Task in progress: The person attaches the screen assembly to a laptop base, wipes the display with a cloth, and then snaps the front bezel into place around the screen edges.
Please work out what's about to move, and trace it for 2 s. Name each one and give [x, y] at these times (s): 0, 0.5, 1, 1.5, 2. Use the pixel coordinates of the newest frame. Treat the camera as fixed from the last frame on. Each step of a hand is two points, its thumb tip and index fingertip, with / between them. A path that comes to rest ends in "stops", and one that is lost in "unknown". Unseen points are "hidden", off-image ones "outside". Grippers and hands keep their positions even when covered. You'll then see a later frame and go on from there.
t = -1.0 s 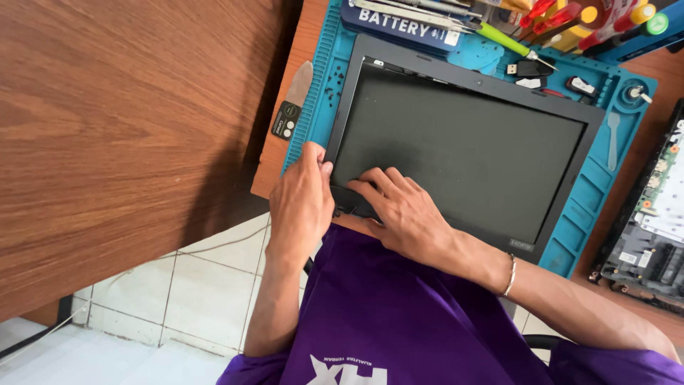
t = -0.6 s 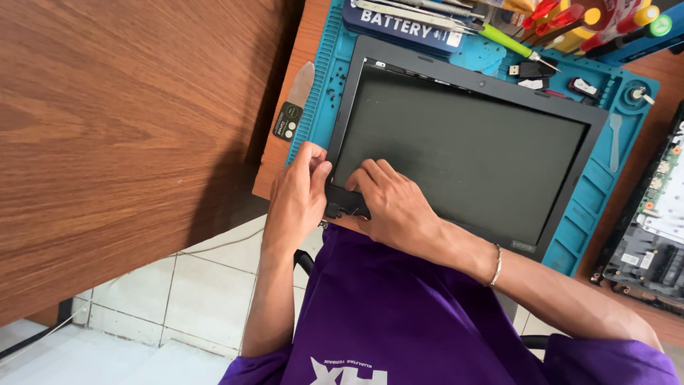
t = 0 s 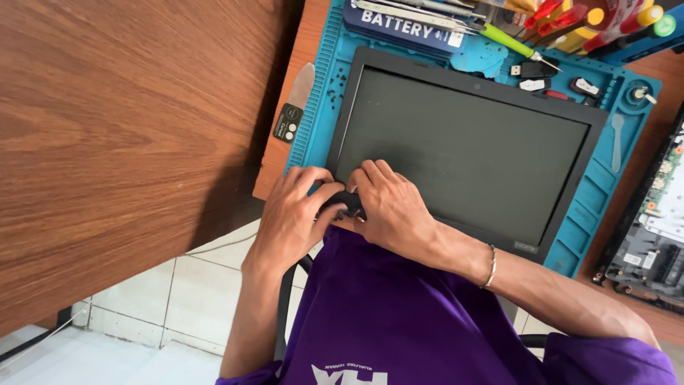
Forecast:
left hand: [344, 205]/[342, 185] [349, 221]/[343, 187] [352, 217]/[356, 190] [353, 216]/[362, 179] [355, 189]/[347, 154]
right hand: [342, 221]/[355, 188] [361, 226]/[367, 195] [389, 231]/[390, 201] [386, 231]/[389, 198] [529, 190]/[565, 168]

